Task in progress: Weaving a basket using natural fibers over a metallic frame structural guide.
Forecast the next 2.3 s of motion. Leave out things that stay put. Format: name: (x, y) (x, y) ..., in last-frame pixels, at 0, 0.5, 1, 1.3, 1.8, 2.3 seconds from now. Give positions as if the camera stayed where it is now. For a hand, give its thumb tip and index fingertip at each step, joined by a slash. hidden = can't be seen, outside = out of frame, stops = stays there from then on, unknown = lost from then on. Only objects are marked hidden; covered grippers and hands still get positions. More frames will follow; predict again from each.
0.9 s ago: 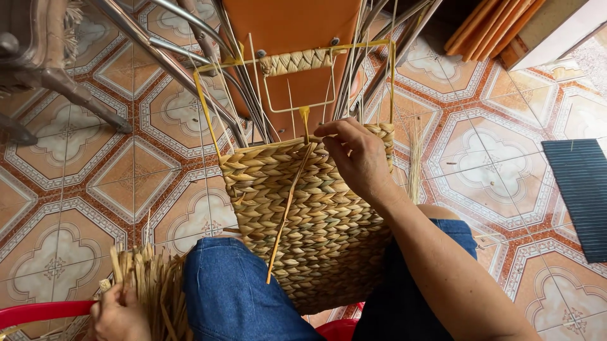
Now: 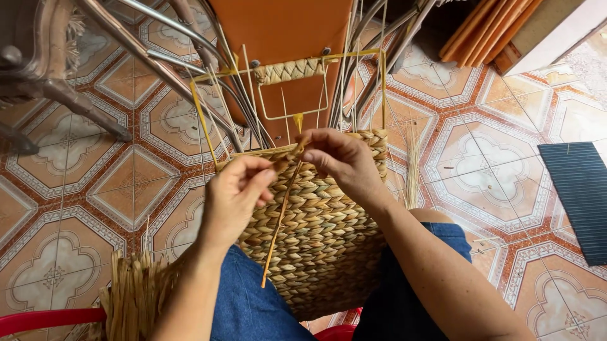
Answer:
dried brown fiber strand: (283, 163) (300, 159) (300, 153) (299, 152) (295, 145) hidden
left hand: (270, 175)/(272, 169) (301, 152)/(300, 150) (302, 157)/(299, 155) (303, 154)/(299, 143) (294, 147)/(292, 141) (295, 142)/(292, 140)
right hand: (310, 157)/(303, 140) (318, 150)/(316, 150) (318, 150)/(315, 143) (314, 149)/(310, 144) (309, 141)/(310, 133) (316, 140)/(319, 132)

